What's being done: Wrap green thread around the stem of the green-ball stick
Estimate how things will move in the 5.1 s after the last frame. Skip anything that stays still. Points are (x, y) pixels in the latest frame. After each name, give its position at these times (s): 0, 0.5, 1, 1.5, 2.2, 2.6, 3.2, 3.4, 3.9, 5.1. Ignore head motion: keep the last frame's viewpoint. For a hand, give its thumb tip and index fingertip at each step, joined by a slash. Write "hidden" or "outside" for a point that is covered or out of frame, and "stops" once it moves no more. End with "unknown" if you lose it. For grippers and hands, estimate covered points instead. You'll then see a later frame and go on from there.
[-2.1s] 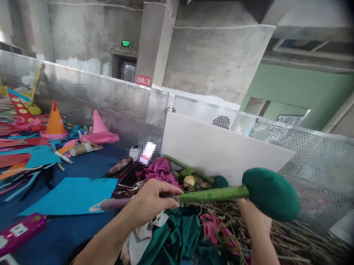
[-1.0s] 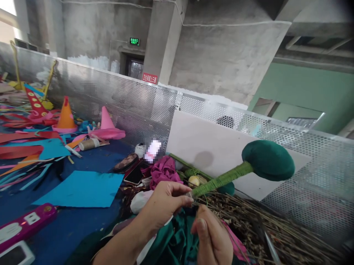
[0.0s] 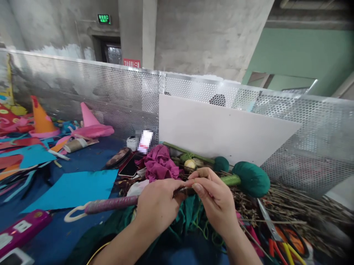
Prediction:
green-ball stick with purple hooked handle: (185, 190) (196, 195) (191, 185) (175, 176) (182, 173) (178, 173) (182, 177) (183, 175) (182, 182) (196, 193)
thin green thread: (205, 228) (210, 224) (221, 223) (217, 209) (213, 197) (202, 172) (196, 178) (197, 181) (196, 177) (197, 183)
left hand: (185, 191)/(189, 187) (187, 195)/(196, 191) (179, 186)/(187, 182) (167, 179)/(175, 173) (175, 183)/(178, 174) (177, 181)/(181, 172) (185, 185)/(184, 180) (184, 183)/(185, 180) (181, 188)/(184, 180) (183, 195)/(194, 194)
right hand: (195, 183)/(185, 187) (198, 174)/(190, 183) (211, 173)/(211, 190) unknown

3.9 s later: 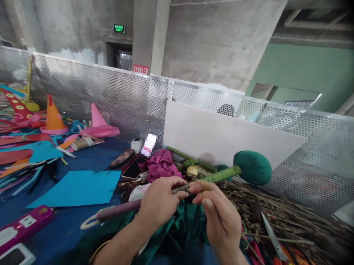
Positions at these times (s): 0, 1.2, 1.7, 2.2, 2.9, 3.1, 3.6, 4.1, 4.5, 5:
green-ball stick with purple hooked handle: (188, 188) (201, 200) (181, 180) (187, 188) (180, 175) (187, 179) (191, 181) (188, 194) (187, 196) (188, 197)
thin green thread: (204, 184) (202, 190) (234, 182) (218, 200) (193, 188) (193, 197) (209, 196) (206, 211) (206, 217) (206, 215)
left hand: (185, 194)/(189, 186) (188, 201)/(198, 201) (170, 183)/(178, 177) (179, 196)/(184, 185) (181, 185)/(184, 175) (182, 189)/(187, 180) (186, 190)/(188, 180) (185, 196)/(189, 193) (189, 195)/(189, 197) (189, 197)/(190, 198)
right hand: (205, 198)/(194, 206) (201, 180)/(196, 191) (260, 181)/(257, 190) (243, 170)/(241, 172) (195, 198)/(191, 210) (205, 204)/(191, 223) (197, 205)/(191, 225) (203, 187)/(194, 196) (201, 192)/(190, 200) (202, 189)/(192, 199)

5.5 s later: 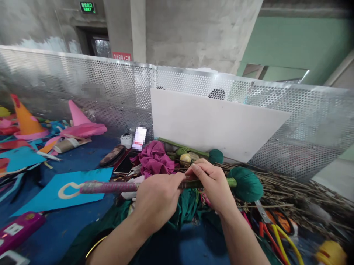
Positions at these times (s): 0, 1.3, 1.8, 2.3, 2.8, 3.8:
green-ball stick with purple hooked handle: (183, 184) (179, 171) (177, 178) (172, 168) (177, 169) (179, 182)
thin green thread: (198, 206) (208, 183) (219, 186) (214, 185) (187, 170) (184, 180)
left hand: (177, 186)/(182, 183) (167, 174)/(175, 169) (166, 183)/(172, 176) (168, 177)/(173, 166) (173, 179)/(176, 168) (175, 184)/(175, 189)
right hand: (192, 165)/(184, 176) (221, 160)/(219, 173) (248, 152)/(244, 161) (175, 182)/(174, 188) (183, 188)/(179, 205) (184, 174)/(177, 182)

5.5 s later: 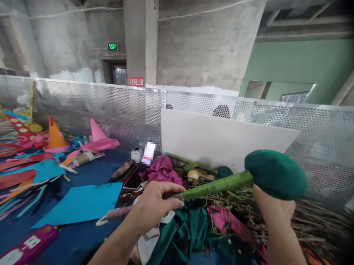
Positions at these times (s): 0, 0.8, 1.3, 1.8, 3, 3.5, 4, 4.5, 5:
green-ball stick with purple hooked handle: (188, 195) (185, 185) (189, 187) (187, 200) (195, 204) (178, 188) (188, 193) (180, 181) (185, 184)
thin green thread: (224, 210) (189, 199) (210, 201) (200, 212) (212, 217) (235, 182) (228, 203) (195, 189) (192, 193)
left hand: (183, 203)/(187, 195) (183, 196)/(187, 185) (185, 195)/(186, 186) (188, 202)/(189, 200) (191, 206)/(198, 205) (171, 192)/(178, 186) (183, 201)/(185, 193) (178, 191)/(180, 182) (183, 194)/(185, 183)
right hand: (251, 175)/(253, 180) (201, 206)/(194, 226) (194, 213)/(192, 229) (197, 194)/(190, 203) (197, 183)/(195, 194) (263, 177)/(260, 181) (231, 173)/(230, 173) (189, 197)/(189, 211) (197, 202)/(196, 224)

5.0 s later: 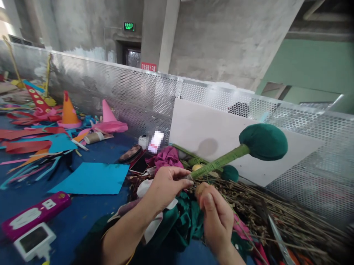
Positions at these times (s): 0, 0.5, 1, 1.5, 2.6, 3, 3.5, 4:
green-ball stick with purple hooked handle: (195, 174) (192, 183) (198, 193) (205, 193) (200, 193) (232, 239) (236, 261) outside
thin green thread: (204, 184) (203, 185) (208, 184) (211, 183) (238, 225) (253, 247) outside outside
left hand: (193, 184)/(194, 174) (191, 188)/(192, 182) (192, 193)/(192, 195) (197, 193)/(204, 189) (196, 200)/(196, 193) (231, 257)/(228, 237) outside/(232, 263) outside
right hand: (209, 194)/(205, 214) (208, 190)/(201, 202) (209, 178)/(202, 188) (208, 175)/(204, 187) unknown

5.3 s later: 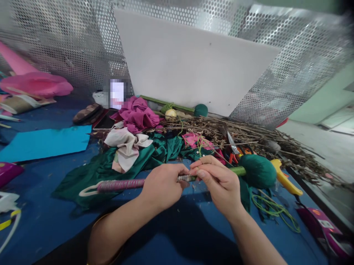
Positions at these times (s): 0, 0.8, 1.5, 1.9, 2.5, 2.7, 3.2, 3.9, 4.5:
green-ball stick with purple hooked handle: (185, 178) (195, 175) (162, 149) (171, 152) (165, 145) (173, 150) (175, 151) (174, 163) (181, 165)
thin green thread: (198, 158) (204, 149) (225, 133) (208, 151) (183, 149) (176, 161) (194, 154) (183, 155) (190, 175)
left hand: (187, 181)/(189, 179) (185, 176)/(194, 176) (155, 154)/(162, 148) (164, 162)/(170, 155) (167, 155)/(168, 147) (172, 160)/(173, 153) (173, 160)/(177, 153) (174, 167)/(176, 169) (178, 167)/(186, 159)
right hand: (198, 171)/(189, 175) (200, 159)/(194, 168) (263, 125)/(260, 135) (231, 133)/(236, 141) (183, 163)/(180, 173) (190, 162)/(183, 181) (181, 166)/(181, 182) (182, 155)/(175, 164) (185, 145)/(180, 151)

